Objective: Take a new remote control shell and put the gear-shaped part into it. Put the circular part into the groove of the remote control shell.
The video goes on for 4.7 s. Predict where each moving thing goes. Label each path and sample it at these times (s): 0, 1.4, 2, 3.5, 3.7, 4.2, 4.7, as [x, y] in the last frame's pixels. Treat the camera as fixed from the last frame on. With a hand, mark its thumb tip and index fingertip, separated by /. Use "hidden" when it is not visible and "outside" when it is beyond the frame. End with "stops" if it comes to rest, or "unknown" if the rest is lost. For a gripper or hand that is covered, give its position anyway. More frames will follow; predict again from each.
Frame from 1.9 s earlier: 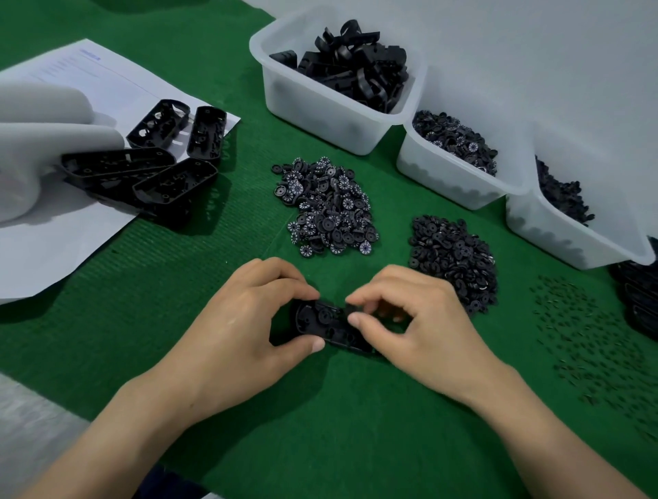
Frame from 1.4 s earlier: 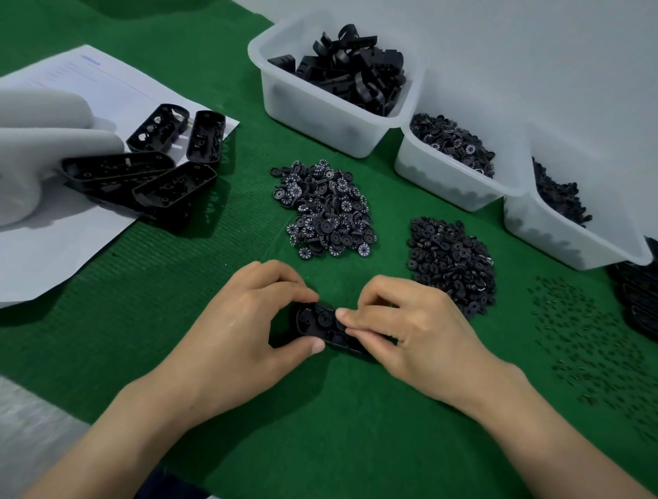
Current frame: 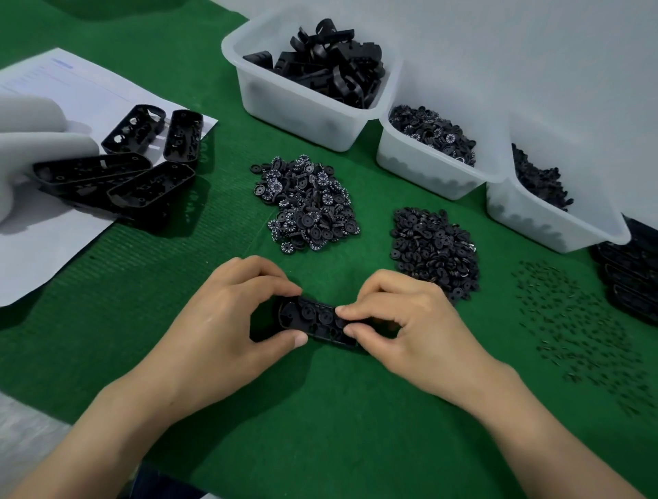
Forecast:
black remote control shell: [320, 321] [431, 372] [417, 372] [429, 372] stops
small black round disc: hidden [429, 330] [418, 359] hidden hidden hidden hidden
small black round disc: hidden [398, 302] [398, 302] [398, 302] [395, 301] [419, 317] [443, 373]
left hand: [315, 340]/[311, 295] [424, 399]/[405, 349] [419, 396]/[404, 349] [422, 393]/[407, 349] [419, 393]/[405, 347] [420, 393]/[405, 346] [429, 396]/[407, 349]
right hand: [343, 325]/[333, 312] [423, 339]/[429, 336] [418, 362]/[412, 354] [420, 314]/[404, 290] [395, 298]/[381, 290] [416, 323]/[413, 318] [450, 374]/[442, 363]

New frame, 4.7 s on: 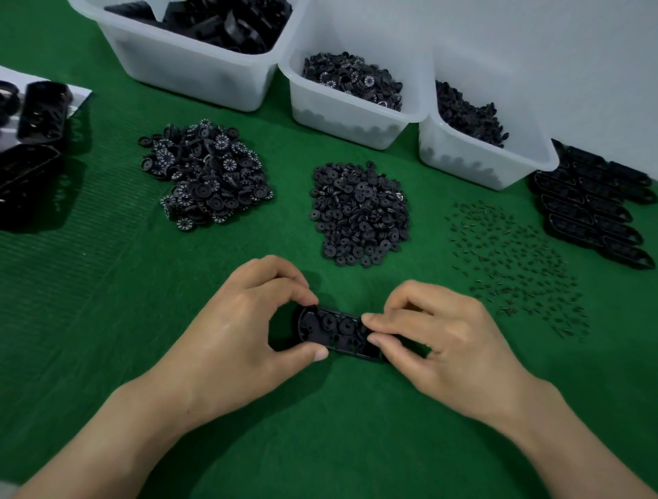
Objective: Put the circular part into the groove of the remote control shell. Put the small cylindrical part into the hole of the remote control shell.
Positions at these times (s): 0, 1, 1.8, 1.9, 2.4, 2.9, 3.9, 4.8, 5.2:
black remote control shell: [342, 333] [515, 372] [507, 367] [502, 366] [505, 365] [504, 366] [514, 365] [521, 367] [523, 367]
tiny metal cylindrical pin: hidden [541, 322] [510, 352] [498, 351] [499, 352] [496, 352] hidden hidden hidden
left hand: [335, 357]/[325, 312] [508, 392]/[480, 345] [508, 386]/[480, 342] [504, 386]/[479, 342] [513, 383]/[479, 342] [511, 385]/[479, 343] [511, 386]/[478, 345] [523, 385]/[482, 343] [526, 385]/[481, 343]
right hand: [371, 330]/[366, 320] [539, 329]/[537, 322] [511, 354]/[511, 355] [497, 355]/[499, 353] [496, 353]/[497, 351] [497, 354]/[498, 352] [512, 351]/[520, 352] [531, 314]/[525, 312] [519, 310]/[518, 312]

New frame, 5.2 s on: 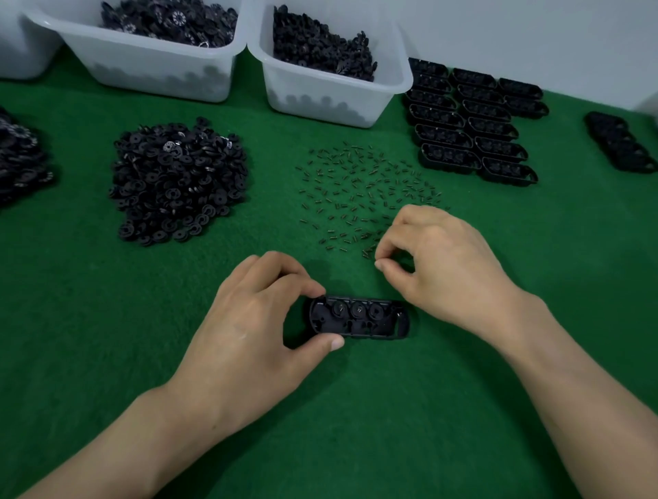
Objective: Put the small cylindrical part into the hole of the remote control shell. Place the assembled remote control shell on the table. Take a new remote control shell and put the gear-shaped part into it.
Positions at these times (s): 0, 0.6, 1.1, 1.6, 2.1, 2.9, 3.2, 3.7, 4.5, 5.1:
black remote control shell: [358, 317] [356, 317] [359, 318] [361, 319] [377, 309] [554, 120] [533, 128] hidden hidden hidden
tiny metal cylindrical pin: [375, 261] [376, 308] hidden hidden hidden hidden hidden hidden hidden hidden
left hand: [348, 337]/[325, 299] [349, 337]/[325, 299] [348, 338]/[325, 299] [349, 344]/[326, 302] [377, 345]/[348, 297] [555, 26]/[529, 101] [553, 31]/[524, 103] [500, 64]/[516, 75] outside outside
right hand: [373, 254]/[375, 257] [378, 310]/[375, 308] [399, 290]/[391, 291] [381, 338]/[383, 314] [403, 325]/[405, 322] [572, 132]/[574, 132] [547, 139]/[548, 138] [529, 101]/[525, 102] outside outside

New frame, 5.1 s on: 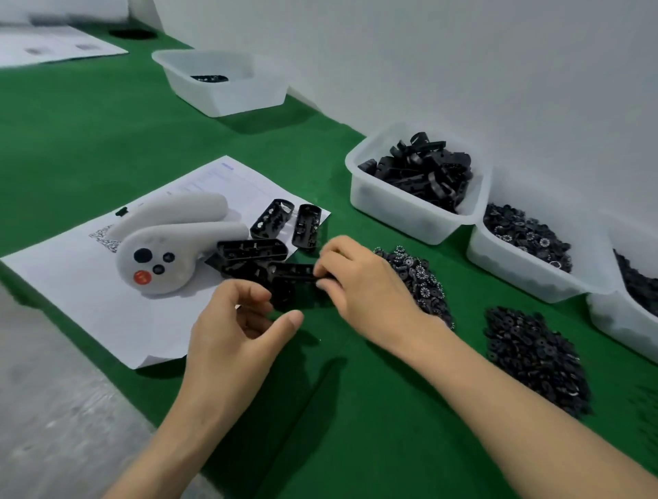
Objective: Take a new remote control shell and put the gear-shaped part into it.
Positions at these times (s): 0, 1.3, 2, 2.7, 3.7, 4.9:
black remote control shell: [295, 273] [417, 433] [423, 445] [410, 442] [416, 444] [428, 452]
small black gear wheel: hidden [435, 402] [441, 409] [393, 417] hidden hidden
small black gear wheel: hidden hidden [409, 388] hidden [405, 426] hidden
small black gear wheel: hidden hidden hidden hidden [419, 384] [430, 441]
left hand: [302, 314]/[274, 300] [410, 457]/[403, 404] [405, 469]/[393, 403] [403, 463]/[389, 407] stops
right hand: [319, 279]/[320, 271] [442, 392]/[427, 367] [438, 419]/[428, 403] [398, 419]/[386, 402] [410, 436]/[402, 420] [429, 449]/[420, 435]

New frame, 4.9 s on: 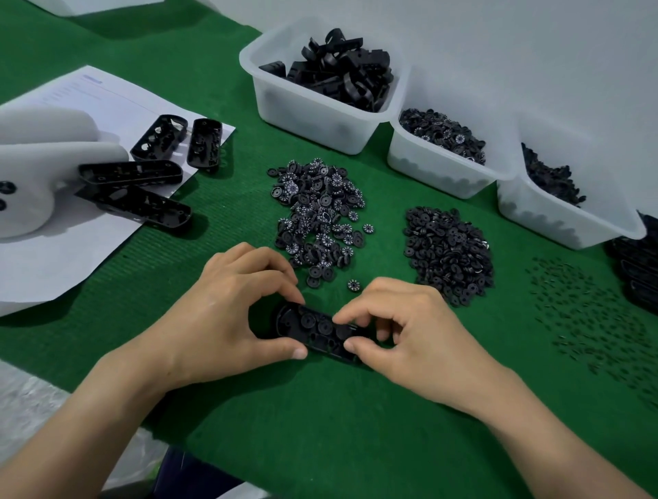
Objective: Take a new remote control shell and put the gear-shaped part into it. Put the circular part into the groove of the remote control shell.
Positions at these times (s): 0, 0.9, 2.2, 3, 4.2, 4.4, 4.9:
black remote control shell: [322, 332] [463, 363] [436, 358] [454, 364] stops
small black round disc: hidden [467, 308] [432, 349] hidden hidden hidden hidden
small black round disc: hidden hidden hidden [430, 300] [431, 295] [438, 311] [453, 321]
left hand: [315, 355]/[307, 311] [470, 391]/[441, 336] [454, 388]/[430, 336] [457, 386]/[435, 336] [445, 387]/[431, 334] [457, 387]/[434, 334] [458, 386]/[434, 336]
right hand: [345, 340]/[334, 328] [460, 311]/[461, 303] [438, 352]/[428, 344] [445, 326]/[444, 311] [424, 295]/[426, 297] [436, 317]/[441, 316] [449, 326]/[450, 322]

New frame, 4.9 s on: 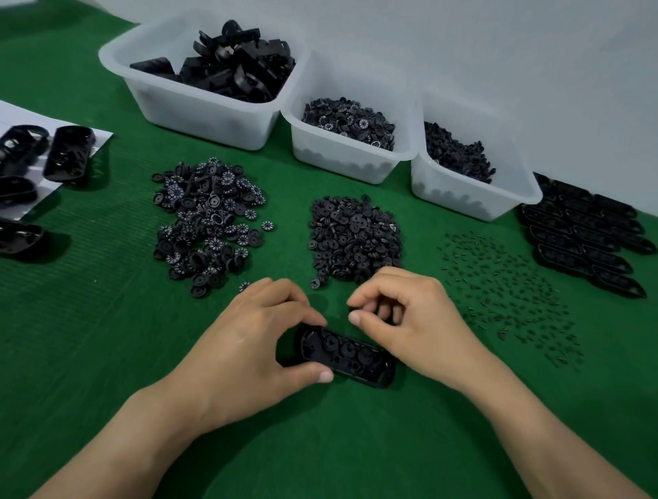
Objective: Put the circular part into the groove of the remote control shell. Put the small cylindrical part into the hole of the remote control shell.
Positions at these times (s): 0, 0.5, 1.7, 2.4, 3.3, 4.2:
black remote control shell: [347, 356] [345, 356] [511, 409] [485, 384] stops
small black round disc: [353, 310] [366, 357] hidden hidden hidden hidden
tiny metal cylindrical pin: hidden hidden [511, 330] [492, 366] hidden hidden
tiny metal cylindrical pin: hidden hidden hidden hidden [488, 337] [484, 372]
left hand: [342, 379]/[332, 328] [341, 382]/[332, 328] [520, 444]/[476, 387] [496, 410]/[462, 365] [493, 409]/[460, 365] [504, 408]/[462, 364]
right hand: [349, 316]/[348, 312] [364, 359]/[354, 350] [513, 332]/[504, 327] [485, 369]/[498, 372] [487, 342]/[481, 340] [488, 373]/[481, 371]

